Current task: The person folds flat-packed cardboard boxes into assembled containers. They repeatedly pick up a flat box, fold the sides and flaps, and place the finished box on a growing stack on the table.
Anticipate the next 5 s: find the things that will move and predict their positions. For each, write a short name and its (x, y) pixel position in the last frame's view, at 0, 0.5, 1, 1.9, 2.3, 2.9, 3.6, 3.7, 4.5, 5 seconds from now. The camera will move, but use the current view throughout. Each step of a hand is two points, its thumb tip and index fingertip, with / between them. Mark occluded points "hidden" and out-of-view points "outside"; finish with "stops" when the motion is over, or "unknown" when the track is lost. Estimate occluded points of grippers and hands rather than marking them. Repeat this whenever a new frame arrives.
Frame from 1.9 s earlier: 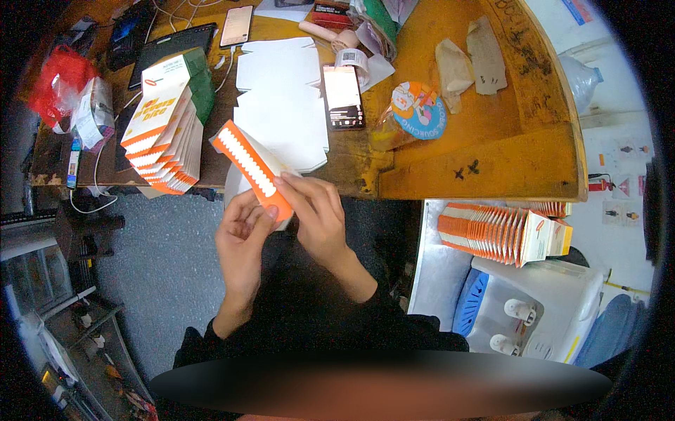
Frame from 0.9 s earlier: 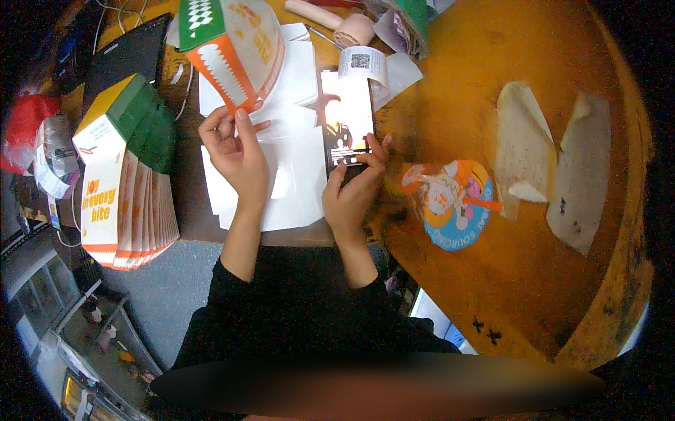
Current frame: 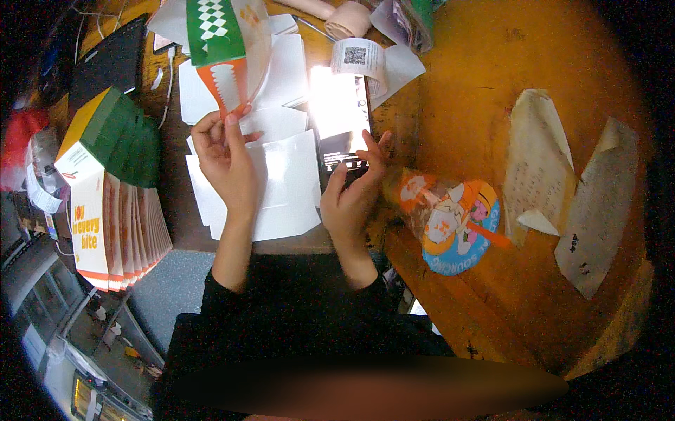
orange, white and green printed cardboard food box: (229, 51) (222, 56) (227, 57) (227, 63) (251, 48) (234, 25) (238, 19) (219, 44) (203, 358) (273, 378)
left hand: (230, 117)/(223, 112) (229, 118)/(223, 111) (230, 116)/(225, 110) (231, 115)/(228, 108) (236, 107)/(238, 101) (246, 90)/(249, 88) (241, 74)/(249, 66) (229, 89)/(236, 76) (237, 368)/(224, 351) (262, 371)/(255, 366)
right hand: (340, 166)/(360, 148) (346, 160)/(367, 143) (350, 160)/(367, 142) (352, 156)/(367, 142) (353, 149)/(367, 134) (346, 142)/(358, 126) (316, 149)/(318, 140) (311, 171)/(334, 156) (259, 351)/(258, 361) (306, 385)/(308, 387)

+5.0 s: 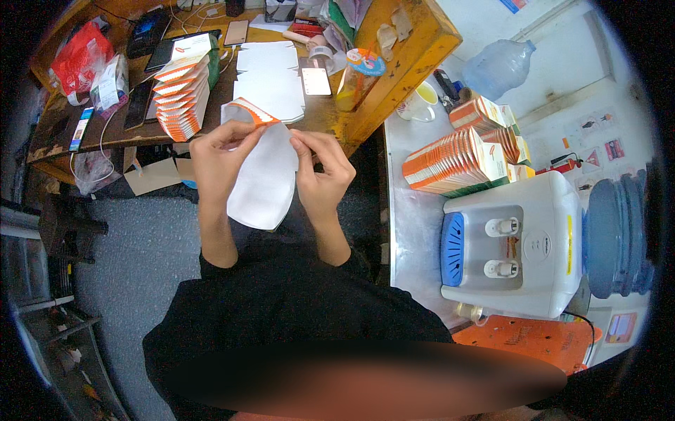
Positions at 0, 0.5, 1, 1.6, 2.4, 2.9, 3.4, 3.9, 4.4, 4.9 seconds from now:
orange, white and green printed cardboard food box: (262, 163) (260, 146) (256, 143) (254, 129) (245, 120) (252, 120) (250, 119) (244, 113) (247, 107) (251, 119)
left hand: (260, 132)/(256, 128) (269, 141)/(265, 137) (264, 147)/(269, 142) (261, 140)/(261, 136) (266, 131)/(263, 128) (261, 135)/(257, 132) (258, 131)/(255, 131) (263, 126)/(259, 123) (263, 118)/(256, 113) (267, 126)/(261, 126)
right hand: (295, 139)/(297, 131) (298, 139)/(301, 134) (286, 138)/(291, 131) (281, 134)/(280, 125) (273, 124)/(276, 116) (283, 126)/(277, 114) (283, 130)/(278, 113) (281, 123)/(278, 109) (280, 115)/(280, 107) (278, 114)/(278, 105)

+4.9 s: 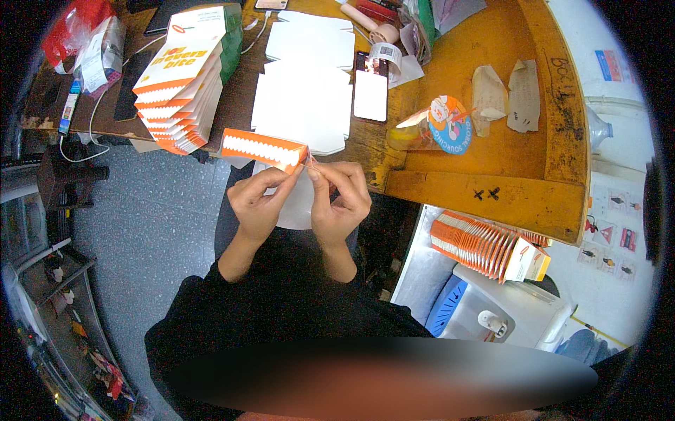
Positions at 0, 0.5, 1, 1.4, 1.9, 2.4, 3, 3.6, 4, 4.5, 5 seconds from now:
orange, white and green printed cardboard food box: (274, 166) (267, 159) (256, 148) (329, 133) (335, 120) (329, 118) (329, 138) (332, 175) (324, 180) (318, 198) (327, 214)
left hand: (295, 172)/(287, 174) (280, 173)/(288, 175) (272, 175)/(269, 176) (286, 178)/(277, 174) (327, 172)/(309, 154) (329, 165)/(336, 158) (320, 170)/(323, 170) (327, 178)/(328, 181) (319, 171)/(317, 175) (330, 173)/(337, 172) (330, 186)/(342, 173)
right hand: (312, 169)/(314, 160) (308, 177)/(306, 172) (298, 188)/(295, 181) (296, 186)/(300, 182) (331, 167)/(334, 164) (333, 167)/(360, 169) (321, 171)/(358, 154) (316, 195)/(352, 144) (304, 200)/(347, 141) (321, 191)/(341, 148) (346, 177)/(345, 167)

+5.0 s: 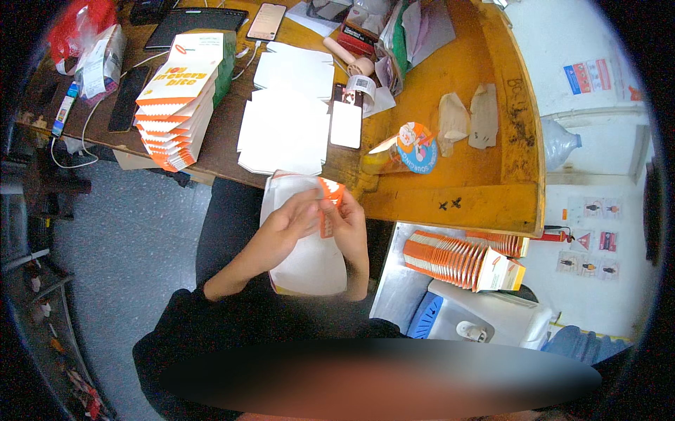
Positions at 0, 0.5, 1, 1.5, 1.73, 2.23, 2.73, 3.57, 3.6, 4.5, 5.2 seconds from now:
orange, white and green printed cardboard food box: (306, 232) (301, 234) (306, 211) (276, 191) (275, 154) (263, 9) (215, 55) (194, 101) (196, 102) (190, 97) (187, 95)
left hand: (309, 205)/(319, 194) (282, 180)/(295, 177) (290, 200)/(292, 196) (277, 187)/(284, 159) (262, 177)/(261, 150) (217, 26)/(180, 12) (152, 45)/(177, 43) (175, 122)/(163, 108) (176, 127)/(163, 110) (195, 110)/(175, 96) (180, 110)/(171, 102)
right hand: (323, 198)/(322, 190) (331, 191)/(322, 189) (333, 191)/(325, 185) (299, 206)/(299, 185) (286, 217)/(279, 198) (260, 30)/outside (240, 41)/(239, 23) (210, 104)/(208, 67) (210, 104)/(208, 66) (308, 147)/(326, 128) (344, 157)/(363, 165)

